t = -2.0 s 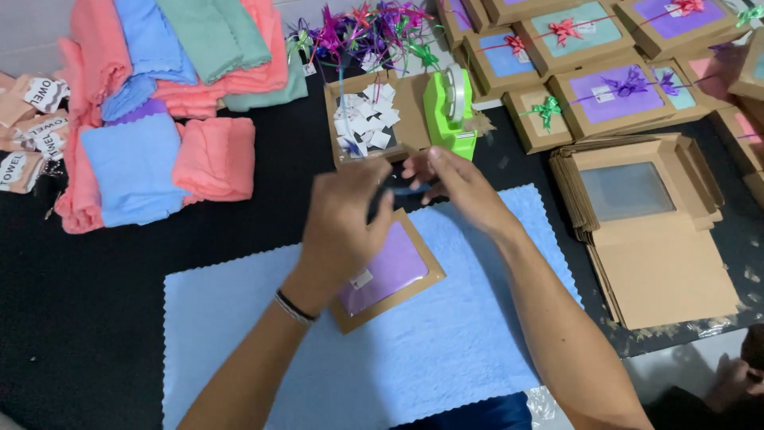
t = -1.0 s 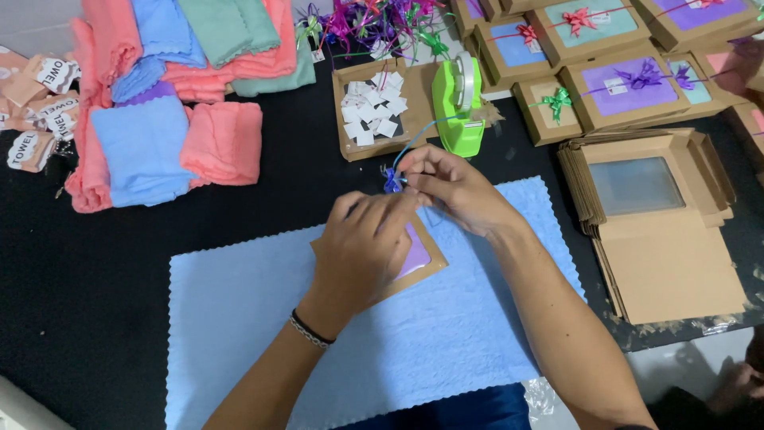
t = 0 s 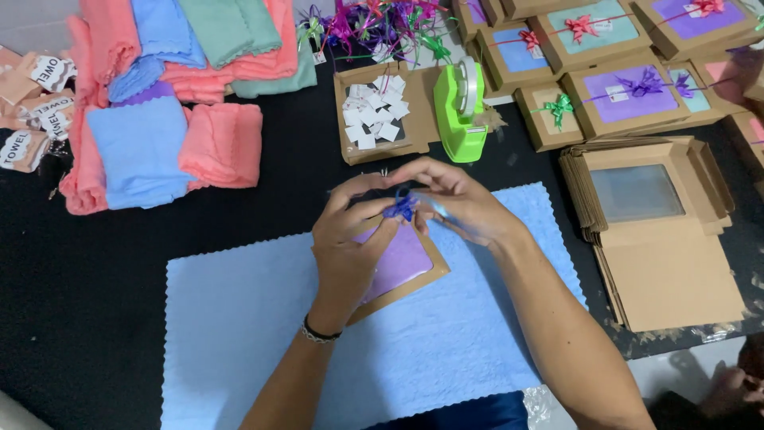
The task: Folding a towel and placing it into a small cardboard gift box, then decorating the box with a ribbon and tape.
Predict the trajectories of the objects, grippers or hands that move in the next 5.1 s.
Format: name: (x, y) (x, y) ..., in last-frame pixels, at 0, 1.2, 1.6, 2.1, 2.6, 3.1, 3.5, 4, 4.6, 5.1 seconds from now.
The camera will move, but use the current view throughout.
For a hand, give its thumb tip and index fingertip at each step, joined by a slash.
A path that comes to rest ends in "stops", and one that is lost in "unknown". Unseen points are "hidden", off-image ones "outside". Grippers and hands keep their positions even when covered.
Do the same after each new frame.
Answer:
blue ribbon with bow: (403, 205) (411, 222) (398, 220) (392, 258) (390, 262) (394, 263) (393, 251) (390, 247) (386, 244) (398, 254)
left hand: (402, 216)/(399, 202) (400, 242)/(406, 216) (376, 236)/(377, 226) (353, 281)/(358, 288) (332, 294)/(336, 302) (322, 286)/(325, 296) (318, 282)/(322, 289) (320, 287)/(327, 294) (310, 277)/(316, 278) (303, 286)/(306, 302)
right hand: (410, 201)/(393, 177) (419, 203)/(412, 198) (420, 220)/(413, 209) (433, 236)/(436, 243) (434, 235)/(429, 242) (435, 242)/(443, 257) (430, 230)/(438, 241) (431, 235)/(434, 243) (437, 239)/(436, 244) (458, 252)/(457, 258)

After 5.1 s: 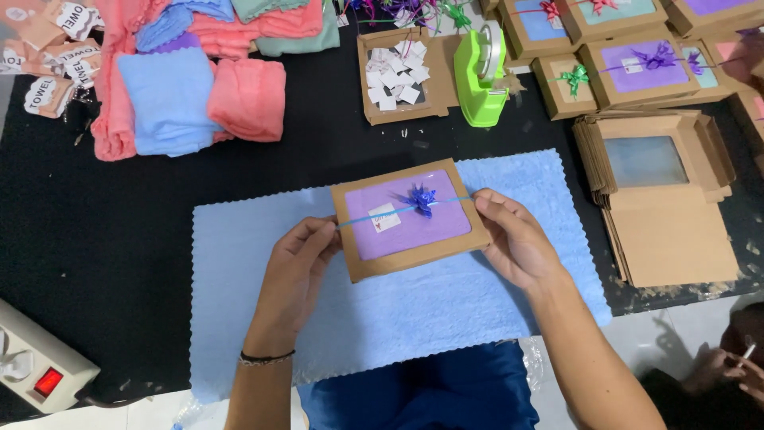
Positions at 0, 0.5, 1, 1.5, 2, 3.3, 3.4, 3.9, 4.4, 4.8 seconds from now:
cardboard gift box with purple towel: (411, 219) (422, 222) (434, 223) (437, 219) (412, 233) stops
blue ribbon with bow: (421, 201) (431, 203) (447, 197) (430, 198) hidden hidden hidden hidden hidden hidden
left hand: (332, 225)/(335, 240) (339, 235)/(349, 245) (351, 243)/(362, 243) (360, 250)/(359, 250) (359, 254)/(361, 262) (385, 240)/(376, 226) (385, 241)/(375, 227) (388, 252)/(383, 233) (429, 264)/(404, 234) (431, 260)/(405, 232)
right hand: (477, 204)/(475, 210) (484, 212)/(474, 207) (505, 223)/(489, 205) (496, 230)/(492, 234) (470, 233)/(463, 235) (461, 229)/(453, 217) (460, 234)/(452, 217) (443, 254)/(446, 219) (438, 256)/(438, 220) (443, 260)/(440, 222)

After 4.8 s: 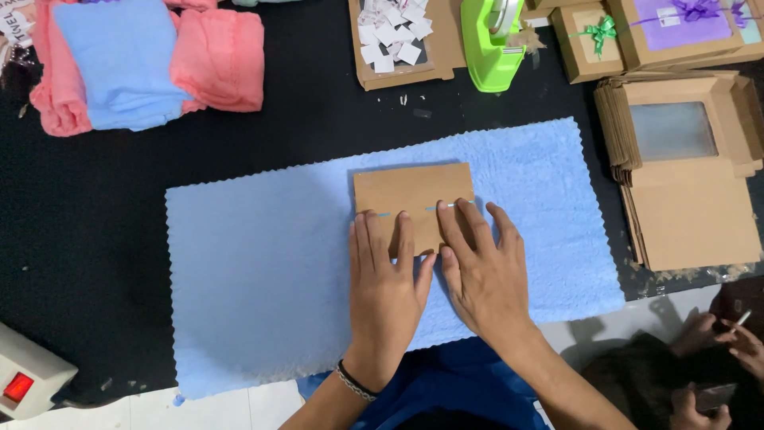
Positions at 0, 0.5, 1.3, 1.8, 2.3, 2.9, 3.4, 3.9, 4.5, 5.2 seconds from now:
strip of clear tape: hidden hidden hidden hidden hidden (513, 64) (512, 72) (519, 75) (442, 144) (379, 197)
left hand: (433, 249)/(404, 219) (442, 252)/(407, 216) (456, 246)/(450, 197) (475, 254)/(445, 201) stops
right hand: (446, 250)/(443, 206) (453, 252)/(440, 206) (470, 252)/(469, 194) (528, 35)/(527, 53) (516, 27)/(518, 46) (519, 79)/(515, 84) (509, 95)/(515, 47) (518, 101)/(503, 52) (455, 176)/(424, 114) (390, 210)/(367, 183)

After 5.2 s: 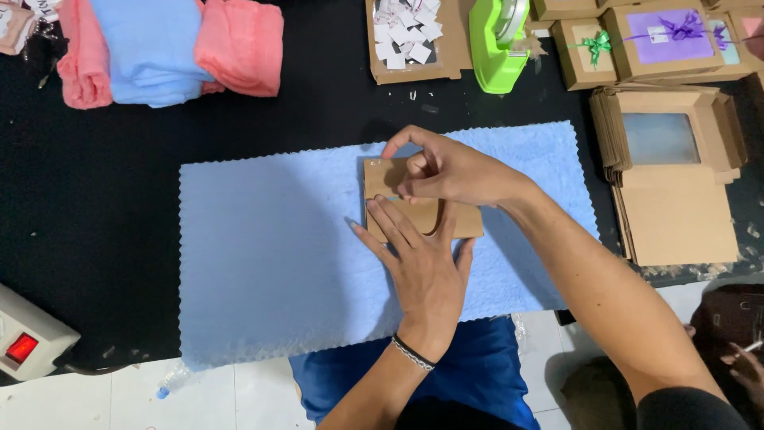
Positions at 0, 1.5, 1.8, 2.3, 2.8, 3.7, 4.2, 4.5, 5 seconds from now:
strip of clear tape: (393, 177) (390, 180) (389, 180) (390, 179) (398, 184) (414, 195) stops
left hand: (473, 239)/(449, 186) (474, 237)/(440, 199) (473, 238)/(442, 208) (473, 239)/(441, 203) (473, 237)/(441, 201) (473, 239)/(449, 189) (473, 239)/(452, 188) (474, 239)/(451, 188) (473, 240)/(450, 194)
right hand: (403, 189)/(383, 163) (398, 196)/(389, 175) (394, 195)/(389, 174) (395, 195)/(389, 175) (406, 193)/(403, 179) (436, 197)/(436, 190) (442, 193)/(439, 194) stops

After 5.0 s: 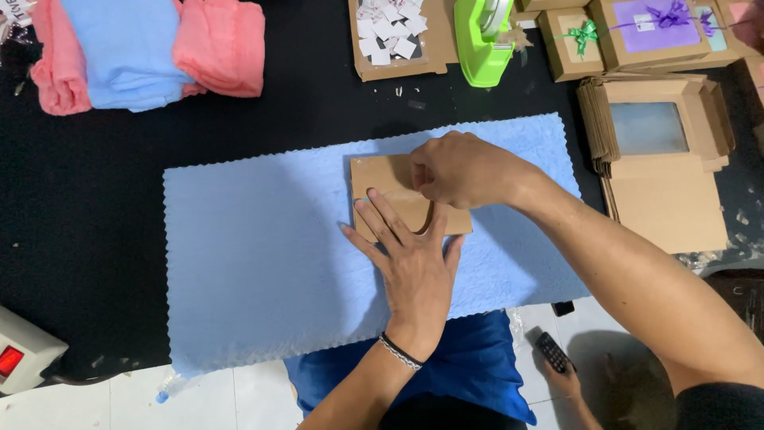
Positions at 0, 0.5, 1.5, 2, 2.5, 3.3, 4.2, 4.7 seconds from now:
cardboard gift box with purple towel: (411, 196) (411, 196) (411, 196) (411, 196) (411, 196) (411, 196) (404, 103) (397, 108)
blue ribbon with bow: hidden hidden hidden hidden hidden hidden (401, 87) (387, 106)
left hand: (461, 235)/(435, 190) (461, 236)/(437, 185) (462, 251)/(438, 189) (423, 238)/(381, 200) (407, 228)/(378, 190) (418, 244)/(394, 183) (350, 97)/(349, 85) (354, 107)/(334, 83)
right hand: (429, 186)/(425, 194) (432, 187)/(428, 193) (423, 197)/(459, 182) (438, 189)/(452, 186) (473, 144)/(472, 155) (474, 151)/(473, 161) (427, 126)/(430, 85) (450, 106)/(441, 67)

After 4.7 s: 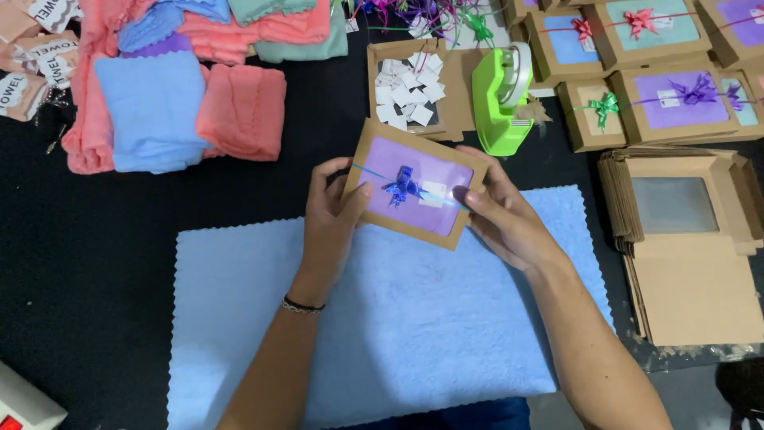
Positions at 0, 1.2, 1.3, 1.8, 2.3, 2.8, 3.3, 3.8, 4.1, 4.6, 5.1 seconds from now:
cardboard gift box with purple towel: (413, 184) (412, 189) (413, 189) (413, 191) (414, 192) (415, 192) (417, 192) (418, 192) (416, 194) (401, 203) (403, 205)
blue ribbon with bow: (403, 186) (401, 190) (402, 190) (404, 191) (404, 192) (405, 193) (408, 193) (410, 193) (407, 196) (394, 202) (397, 204)
left hand: (370, 188)/(351, 160) (349, 180)/(371, 174) (350, 181)/(372, 175) (352, 183)/(375, 176) (353, 182)/(374, 172) (356, 182)/(375, 170) (365, 183)/(378, 165) (363, 183)/(378, 164) (385, 196)/(379, 171) (406, 208)/(368, 190) (408, 213)/(368, 199)
right hand: (467, 193)/(459, 149) (477, 192)/(476, 138) (479, 191)/(476, 139) (478, 193)/(474, 138) (482, 200)/(476, 140) (480, 197)/(475, 141) (481, 194)/(475, 140) (482, 189)/(480, 137) (477, 192)/(476, 140) (458, 212)/(461, 148) (447, 208)/(472, 148)

